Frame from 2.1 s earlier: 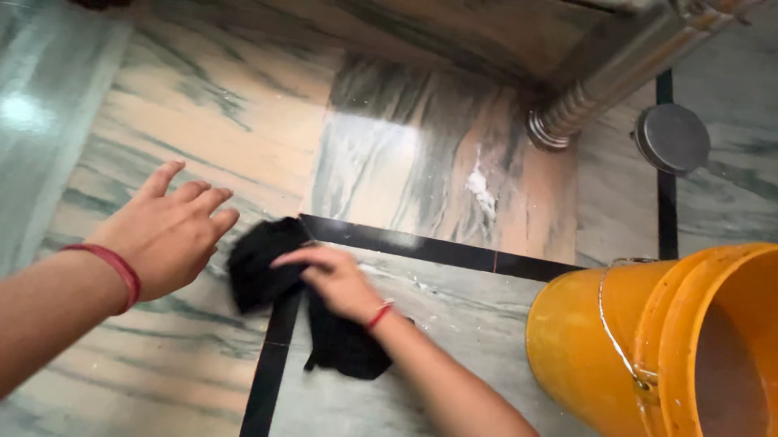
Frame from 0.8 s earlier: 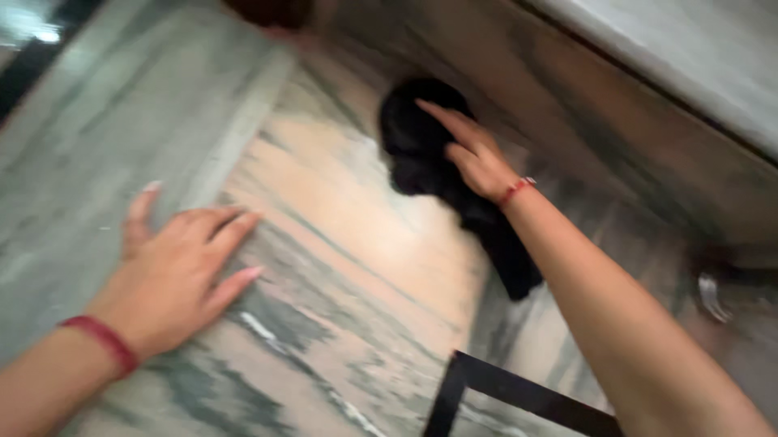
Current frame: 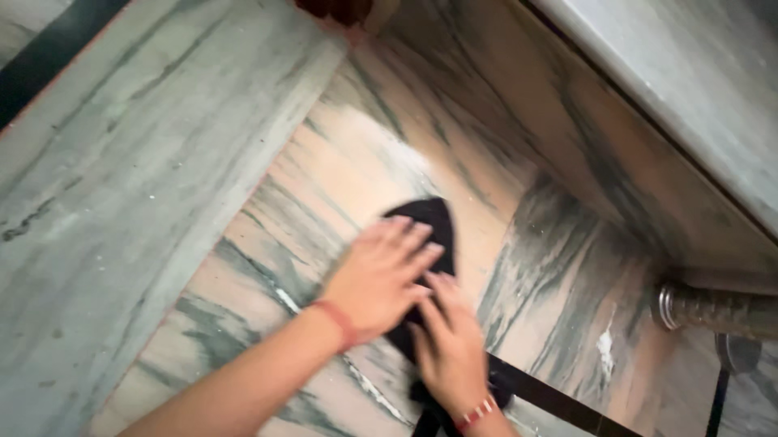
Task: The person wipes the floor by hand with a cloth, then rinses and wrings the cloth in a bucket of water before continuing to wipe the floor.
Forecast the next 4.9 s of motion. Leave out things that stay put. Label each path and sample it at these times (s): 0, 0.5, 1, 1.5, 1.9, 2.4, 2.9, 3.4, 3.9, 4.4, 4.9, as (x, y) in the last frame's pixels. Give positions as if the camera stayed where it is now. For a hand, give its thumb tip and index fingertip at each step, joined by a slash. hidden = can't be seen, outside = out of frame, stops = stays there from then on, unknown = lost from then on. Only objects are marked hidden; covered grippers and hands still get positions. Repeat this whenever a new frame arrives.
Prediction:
black cloth: (428, 291) (406, 165) (215, 297) (224, 309) (320, 199) (483, 321) (401, 223) (440, 256) (324, 296) (381, 223) (585, 312)
left hand: (422, 291)/(430, 245) (395, 118)/(396, 84) (165, 334)/(134, 295) (259, 388)/(239, 326) (357, 269)/(340, 209) (462, 376)/(487, 334) (417, 291)/(413, 232) (444, 324)/(450, 268) (372, 380)/(357, 310) (422, 290)/(414, 227) (565, 362)/(600, 334)
right hand: (414, 325)/(419, 288) (406, 159)/(399, 126) (245, 304)/(198, 281) (201, 267)/(224, 207) (327, 149)/(339, 105) (519, 300)/(554, 281) (420, 176)/(451, 136) (475, 211)/(484, 176) (310, 278)/(304, 223) (391, 147)/(394, 121) (630, 304)/(649, 289)

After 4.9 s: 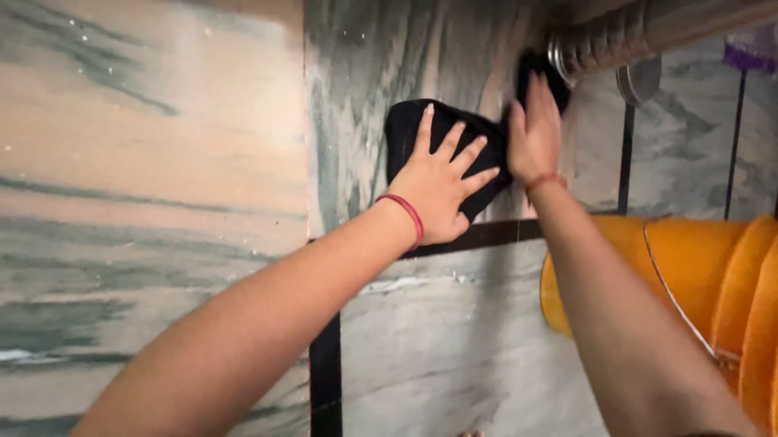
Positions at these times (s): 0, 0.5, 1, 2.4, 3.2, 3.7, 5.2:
black cloth: (472, 146) (291, 153) outside (313, 174) (402, 321) (424, 296) outside
left hand: (461, 226)/(491, 175) (242, 198)/(288, 164) outside (295, 260)/(306, 193) (387, 379)/(386, 300) (431, 285)/(407, 232) outside
right hand: (518, 109)/(536, 80) (337, 187)/(345, 137) (15, 415)/outside (349, 161)/(348, 115) (443, 381)/(416, 348) (452, 347)/(436, 316) outside

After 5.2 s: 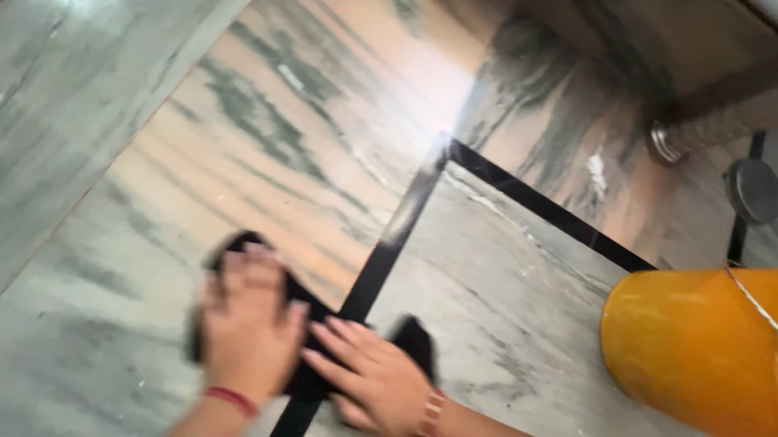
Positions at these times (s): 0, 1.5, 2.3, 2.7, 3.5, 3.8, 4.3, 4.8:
black cloth: (306, 328) (393, 325) (103, 349) (127, 423) outside outside (330, 375) outside
left hand: (299, 308)/(271, 254) (390, 309)/(363, 265) (53, 352)/outside (102, 431)/(22, 429) outside outside (295, 381)/(265, 339) outside
right hand: (345, 399)/(313, 352) (442, 354)/(407, 318) (158, 354)/(90, 337) (177, 407)/(106, 413) outside (221, 403)/(151, 435) (374, 411)/(345, 382) outside

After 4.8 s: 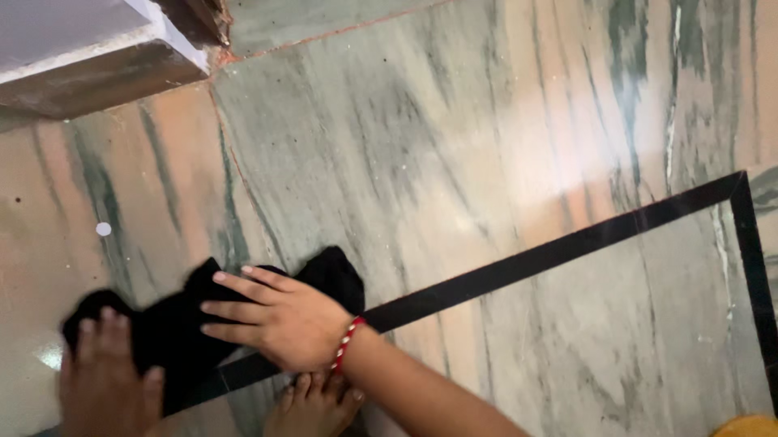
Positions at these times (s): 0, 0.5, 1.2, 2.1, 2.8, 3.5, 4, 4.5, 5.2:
black cloth: (201, 328) (430, 279) (601, 410) outside outside outside outside outside outside
left hand: (162, 365)/(121, 309) (390, 324)/(401, 271) (565, 369)/(581, 348) outside outside outside outside outside outside
right hand: (259, 347)/(204, 327) (466, 314)/(438, 279) outside/(638, 425) outside outside outside outside outside outside

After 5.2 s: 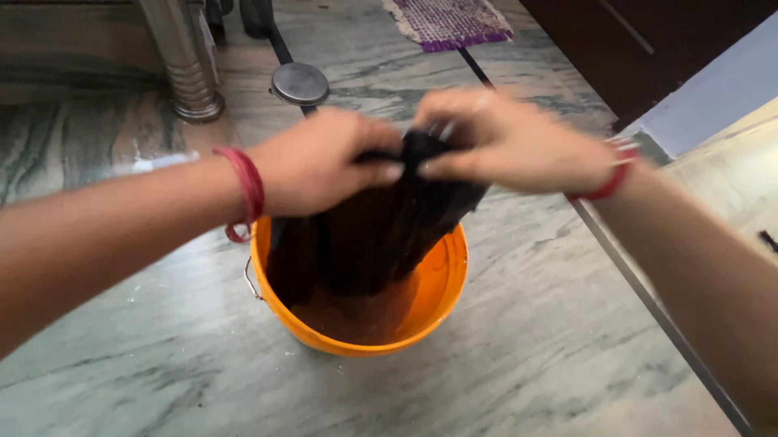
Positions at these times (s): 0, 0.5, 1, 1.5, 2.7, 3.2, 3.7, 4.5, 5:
black cloth: (371, 218) (367, 244) (375, 258) (413, 163) (402, 179) (359, 222) (367, 224) (373, 201) (399, 197)
left hand: (390, 176)/(396, 159) (382, 209)/(388, 195) (330, 297)/(341, 262) (390, 262)/(402, 238) (413, 122)/(391, 83) (353, 249)/(350, 162) (402, 226)/(402, 190) (350, 170)/(343, 153) (356, 124)/(356, 109)
right hand: (433, 173)/(431, 150) (417, 197)/(404, 181) (379, 238)/(351, 236) (482, 4)/(464, 24) (378, 246)/(400, 139) (384, 238)/(353, 129) (406, 228)/(386, 103) (378, 212)/(351, 191) (399, 232)/(370, 229)

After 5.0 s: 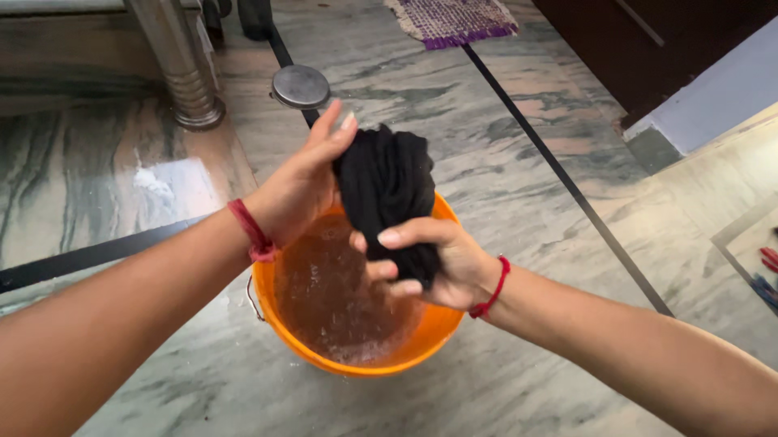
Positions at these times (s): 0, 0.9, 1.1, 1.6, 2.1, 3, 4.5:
black cloth: (389, 197) (376, 206) (379, 180) (390, 169) (385, 198) (393, 229) (246, 196)
left hand: (340, 122)/(345, 105) (386, 163)/(375, 161) (383, 127)/(366, 124) (338, 130)/(422, 54) (427, 136)/(403, 151) (430, 164)/(425, 157) (313, 133)/(282, 131)
right hand: (389, 233)/(361, 230) (350, 246)/(353, 216) (349, 223)/(370, 174) (439, 215)/(341, 224) (370, 240)/(355, 241) (378, 199)/(376, 210) (421, 211)/(420, 154)

